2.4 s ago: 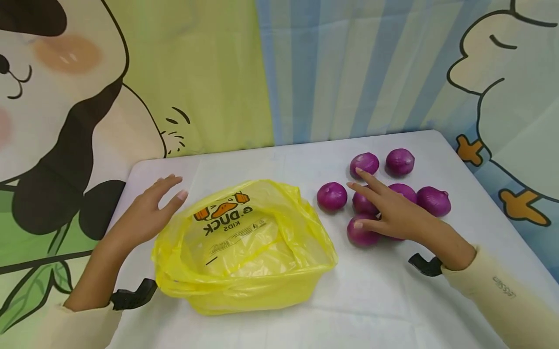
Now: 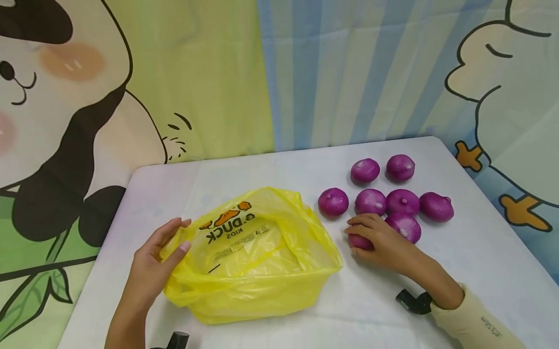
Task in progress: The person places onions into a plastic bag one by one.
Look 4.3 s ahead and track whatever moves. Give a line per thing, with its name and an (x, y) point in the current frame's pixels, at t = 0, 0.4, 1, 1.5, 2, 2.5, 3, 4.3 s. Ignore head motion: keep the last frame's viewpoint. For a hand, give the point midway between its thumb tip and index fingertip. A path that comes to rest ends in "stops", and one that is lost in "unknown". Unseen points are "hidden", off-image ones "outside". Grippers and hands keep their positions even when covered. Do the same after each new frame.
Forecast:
purple onion: (362, 239) (359, 228) (351, 206) (319, 196) (289, 192) (276, 186) (250, 215) (261, 243)
right hand: (348, 244) (345, 233) (336, 211) (304, 201) (273, 196) (258, 193) (232, 224) (231, 236)

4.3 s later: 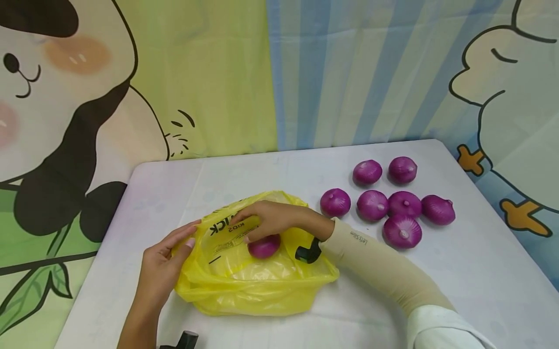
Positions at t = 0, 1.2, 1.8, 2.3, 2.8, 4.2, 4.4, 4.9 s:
purple onion: (335, 203) (335, 203) (335, 203) (335, 203) (335, 203) (328, 204) (329, 202) (328, 193)
right hand: (234, 234) (258, 210) (293, 190) (321, 184) (326, 184) (319, 201) (320, 199) (318, 189)

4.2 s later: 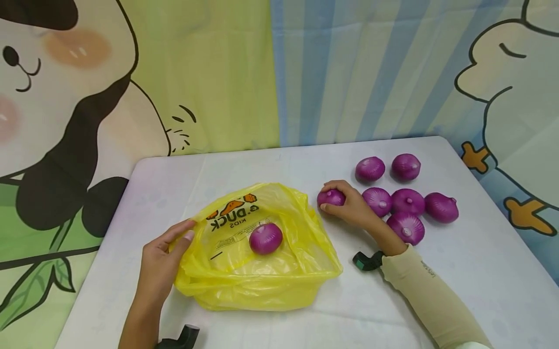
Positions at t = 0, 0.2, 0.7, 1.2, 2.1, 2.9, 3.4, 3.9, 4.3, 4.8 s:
purple onion: (331, 201) (332, 199) (331, 190) (330, 183) (287, 188) (255, 216) (259, 220) (243, 214) (227, 236) (227, 236)
right hand: (321, 199) (322, 196) (320, 186) (320, 181) (279, 189) (244, 218) (245, 222) (247, 219) (249, 216) (250, 213)

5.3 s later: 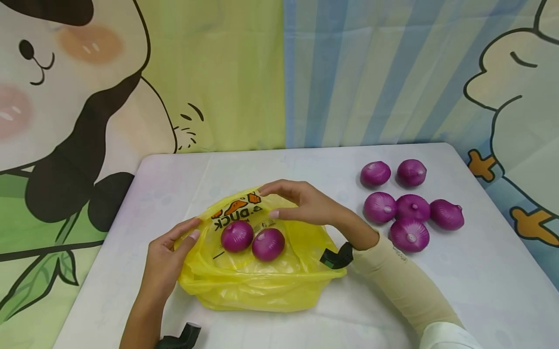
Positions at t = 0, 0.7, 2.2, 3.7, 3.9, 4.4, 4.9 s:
right hand: (264, 206) (287, 192) (382, 210) (401, 229) (398, 234) (397, 233) (396, 221)

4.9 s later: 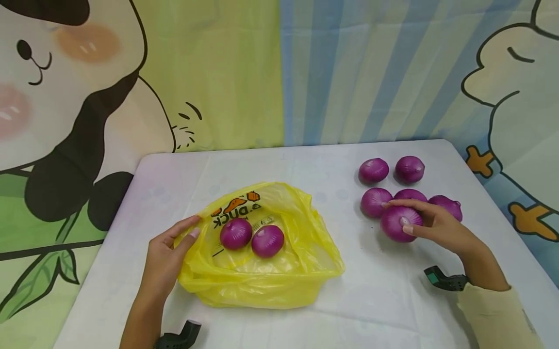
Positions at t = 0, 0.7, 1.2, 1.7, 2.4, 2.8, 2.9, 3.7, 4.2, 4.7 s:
purple onion: (401, 224) (381, 216) (362, 204) (332, 199) (294, 200) (275, 206) (273, 207) (267, 217) (260, 215) (260, 215)
right hand: (395, 217) (375, 211) (355, 200) (326, 195) (286, 197) (264, 204) (262, 206) (257, 216) (263, 214) (271, 209)

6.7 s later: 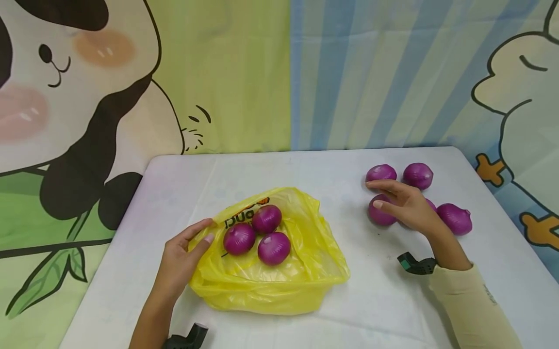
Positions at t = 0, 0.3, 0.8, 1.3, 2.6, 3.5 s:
purple onion: (382, 210) (382, 210) (383, 213) (374, 216) (366, 213) (354, 203)
right hand: (371, 195) (375, 195) (372, 197) (359, 206) (353, 203) (339, 192)

